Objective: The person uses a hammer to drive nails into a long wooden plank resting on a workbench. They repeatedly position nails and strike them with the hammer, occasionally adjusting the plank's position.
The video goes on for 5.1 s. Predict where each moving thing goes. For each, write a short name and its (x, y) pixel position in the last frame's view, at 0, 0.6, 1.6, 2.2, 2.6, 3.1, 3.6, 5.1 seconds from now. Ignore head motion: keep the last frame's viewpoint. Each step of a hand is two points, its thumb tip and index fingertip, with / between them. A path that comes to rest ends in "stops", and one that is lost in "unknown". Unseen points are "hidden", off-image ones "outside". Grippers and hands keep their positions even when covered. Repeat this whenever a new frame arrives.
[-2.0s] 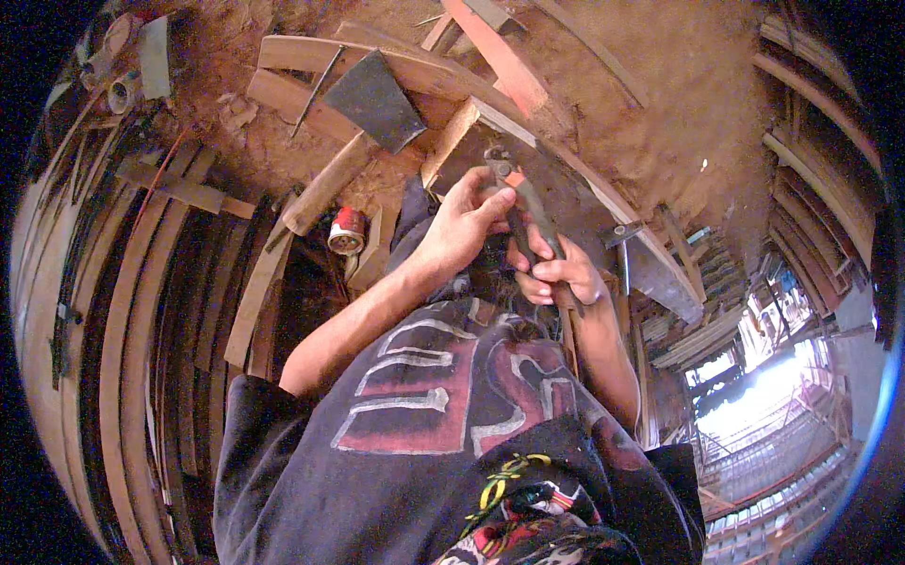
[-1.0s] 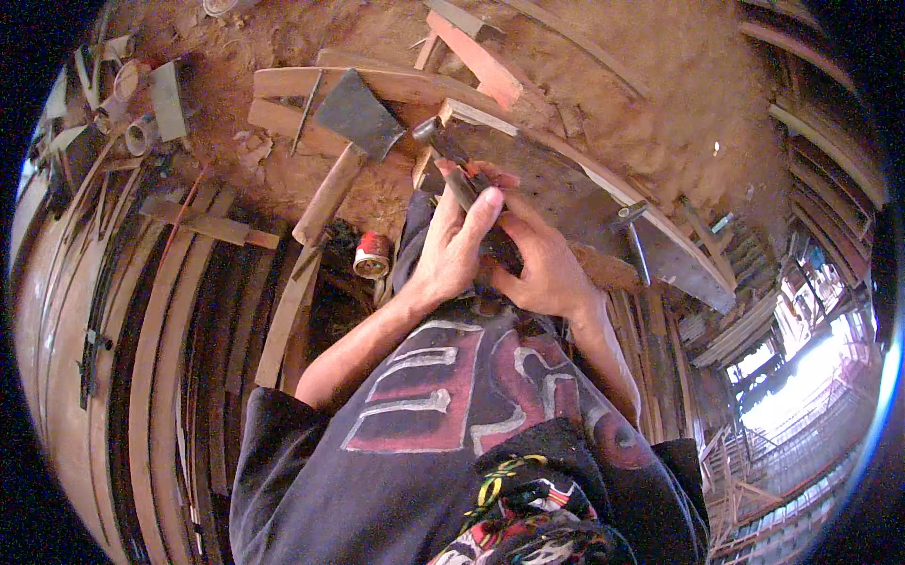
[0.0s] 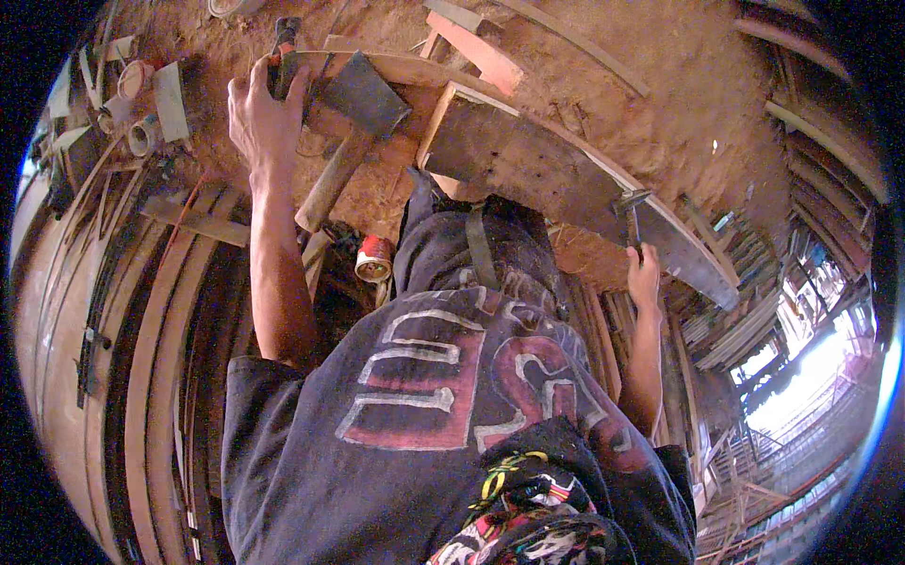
pincers with orange and black handles: (283, 65) (252, 69) stops
wooden-handled hammer: (632, 223) (549, 150) (533, 135) (539, 136) (588, 167) (511, 129) (670, 220) (513, 75)
left hand: (306, 69)/(263, 59) (337, 74)/(322, 60) (386, 136)/(367, 117) (371, 153)/(358, 133) unknown
right hand: (628, 247)/(639, 242) (574, 185)/(593, 168) (557, 162)/(570, 145) (553, 163)/(558, 157) (596, 196)/(602, 185) (525, 148)/(529, 141) (664, 238)/(668, 236) (532, 101)/(544, 89)

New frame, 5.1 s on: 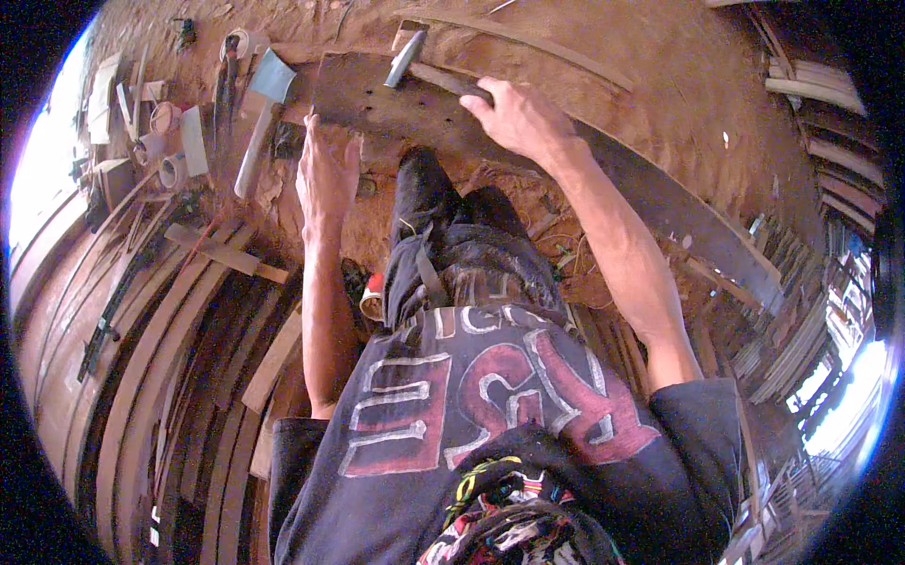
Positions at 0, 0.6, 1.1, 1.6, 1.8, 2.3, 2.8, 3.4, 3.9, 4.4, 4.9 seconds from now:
wooden-handled hammer: (438, 78) (591, 138) (377, 48) (565, 110) (529, 84) (535, 104) (423, 93) (532, 147) (416, 97) (372, 71) (590, 172)
left hand: (353, 143)/(312, 116) (361, 156)/(316, 123) (359, 156)/(315, 120) (355, 156)/(312, 119) (356, 152)/(314, 116) (352, 155)/(313, 120) (352, 152)/(322, 119) (343, 161)/(324, 126) (341, 196)/(338, 181) (318, 127)/(302, 121) (335, 98)/(317, 96)
right hand: (473, 103)/(492, 94) (609, 172)/(613, 169) (415, 63)/(432, 63) (569, 145)/(584, 134) (530, 128)/(543, 108) (557, 141)/(563, 133) (461, 112)/(473, 101) (554, 169)/(558, 155) (439, 110)/(457, 109) (397, 86)/(421, 86) (598, 196)/(608, 189)

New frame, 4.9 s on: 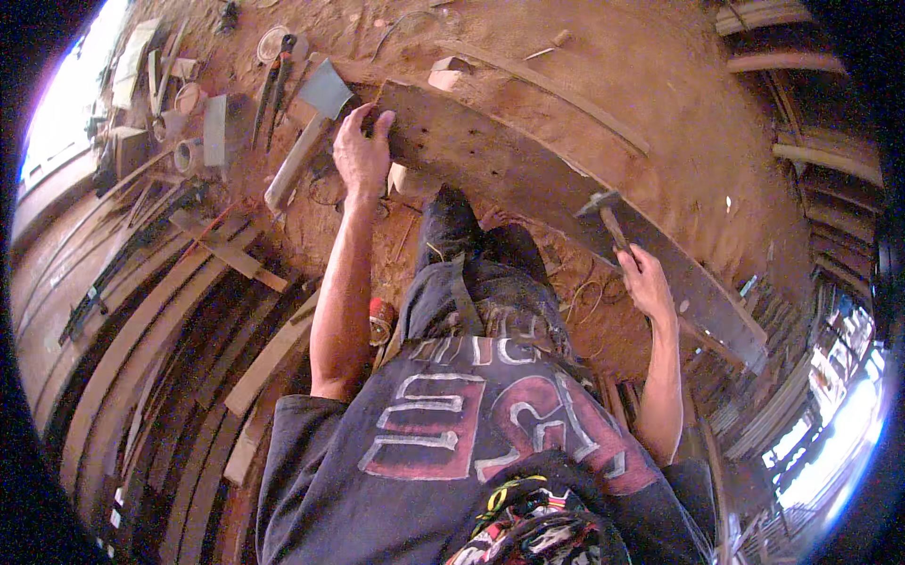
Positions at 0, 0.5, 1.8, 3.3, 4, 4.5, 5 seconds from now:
wooden-handled hammer: (612, 227) (461, 155) (642, 296) (669, 286) (674, 296) (720, 331) (723, 337)
left hand: (390, 112)/(371, 106) (481, 415)/(436, 323) (494, 160)/(486, 113) (485, 141)/(470, 99) (599, 193)/(615, 159) (657, 285)/(690, 251) (645, 290)/(683, 259)
right hand: (617, 251)/(624, 245) (481, 184)/(487, 186) (648, 280)/(642, 281) (677, 278)/(672, 278) (679, 289)/(671, 287) (724, 325)/(722, 324) (725, 334)/(723, 330)

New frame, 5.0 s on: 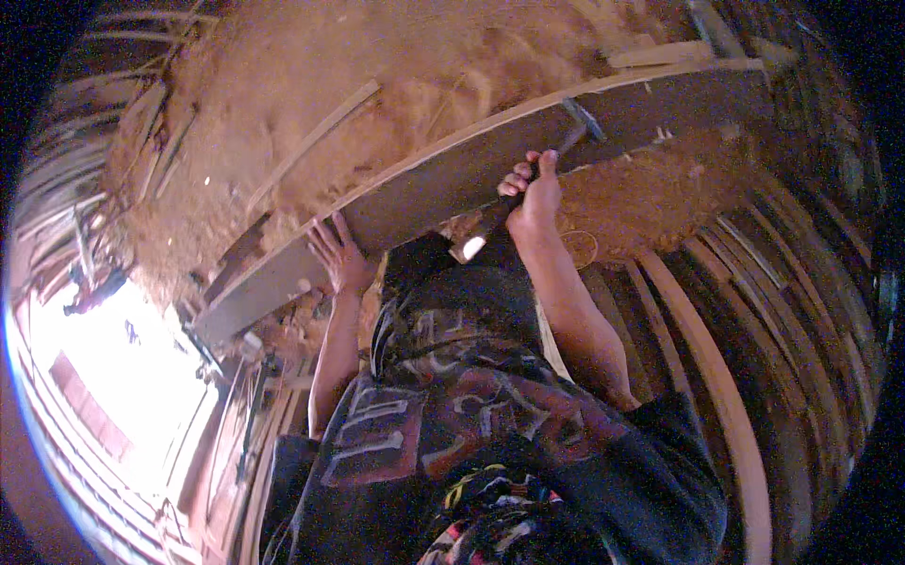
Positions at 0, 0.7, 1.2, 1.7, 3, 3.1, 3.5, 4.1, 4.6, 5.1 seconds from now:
wooden-handled hammer: (552, 158) (577, 165) (720, 151) (600, 216) (521, 207) (530, 200) (537, 220) (533, 216) (686, 167) (692, 167)
long weathered wooden plank: (410, 201) (410, 201) (410, 201) (454, 196) (416, 160) (421, 150) (421, 167) (431, 174) (424, 168) (409, 181)
left hand: (377, 254)/(330, 218) (365, 274)/(315, 240) (353, 272)/(308, 241) (352, 269)/(312, 236) (331, 255)/(313, 218) (333, 246)/(317, 208) (332, 263)/(321, 221) (339, 262)/(324, 220) (322, 267)/(303, 232) (325, 274)/(305, 242)
right hand: (551, 149)/(528, 156) (580, 158)/(562, 164) (720, 135)/(714, 136) (603, 209)/(586, 212) (511, 211)/(505, 211) (520, 203)/(515, 205) (529, 230)/(517, 235) (522, 225)/(516, 213) (680, 157)/(670, 157) (682, 177)/(669, 174)

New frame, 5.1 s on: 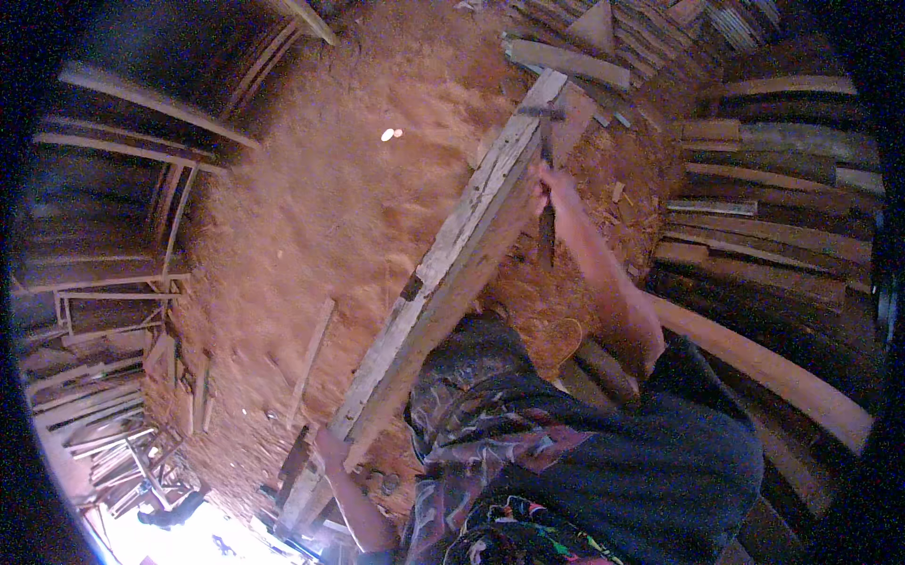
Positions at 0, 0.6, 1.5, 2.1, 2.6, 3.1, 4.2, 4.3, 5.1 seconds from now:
wooden-handled hammer: (546, 150) (560, 131) (572, 132) (433, 291) (437, 287) (391, 337) (420, 304) (386, 333) (360, 370)
long weathered wooden plank: (392, 332) (393, 336) (400, 339) (377, 368) stops
left hand: (352, 437)/(325, 420) (347, 438)/(319, 417) (347, 433)/(320, 410) (349, 425)/(313, 409) (387, 418)/(336, 425) (390, 415)/(339, 419) (482, 445)/(483, 447) (480, 441)/(480, 443) (491, 441)/(493, 440)
right hand: (543, 166)/(536, 174) (589, 153)/(591, 159) (589, 146)/(598, 145) (458, 287)/(463, 267) (459, 284)/(456, 264) (404, 334)/(406, 314) (436, 315)/(438, 288) (400, 344)/(402, 317) (365, 381)/(366, 352)

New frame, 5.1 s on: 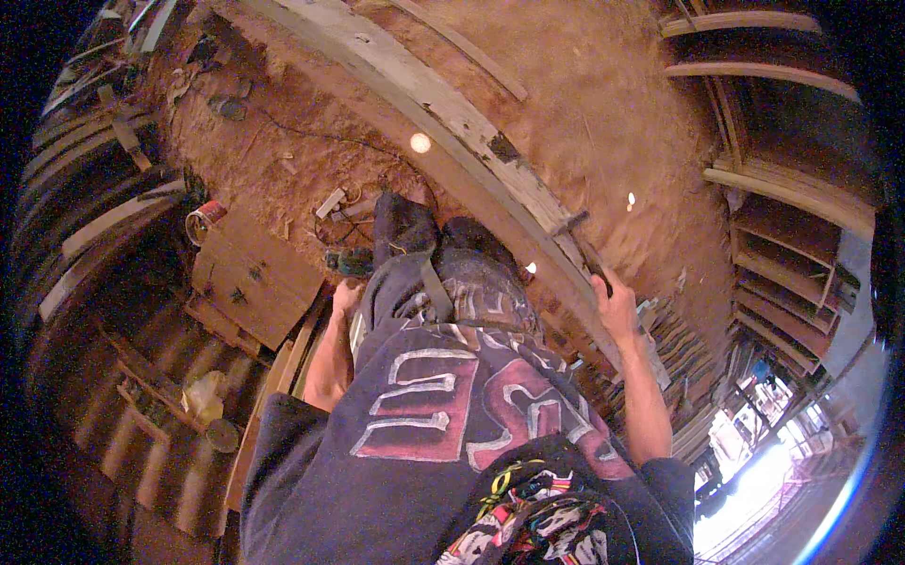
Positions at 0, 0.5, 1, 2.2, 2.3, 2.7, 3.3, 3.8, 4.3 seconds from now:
wooden-handled hammer: (584, 250) (488, 86) (589, 230) (554, 71) (576, 70) (550, 93) (546, 86) (582, 156) (488, 90)
left hand: (363, 280)/(354, 275) (356, 196)/(346, 190) (377, 316)/(367, 312) (365, 272)/(358, 268) (371, 268)/(364, 263) (362, 259)/(354, 255) (373, 253)/(365, 248) (368, 257)/(360, 253) (354, 233)/(347, 230)
right hand: (594, 274)/(600, 263) (519, 109)/(532, 101) (603, 264)/(602, 233) (575, 140)/(581, 107) (577, 141)/(584, 103) (561, 155)/(571, 120) (559, 145)/(566, 109) (608, 187)/(602, 158) (526, 122)/(530, 104)

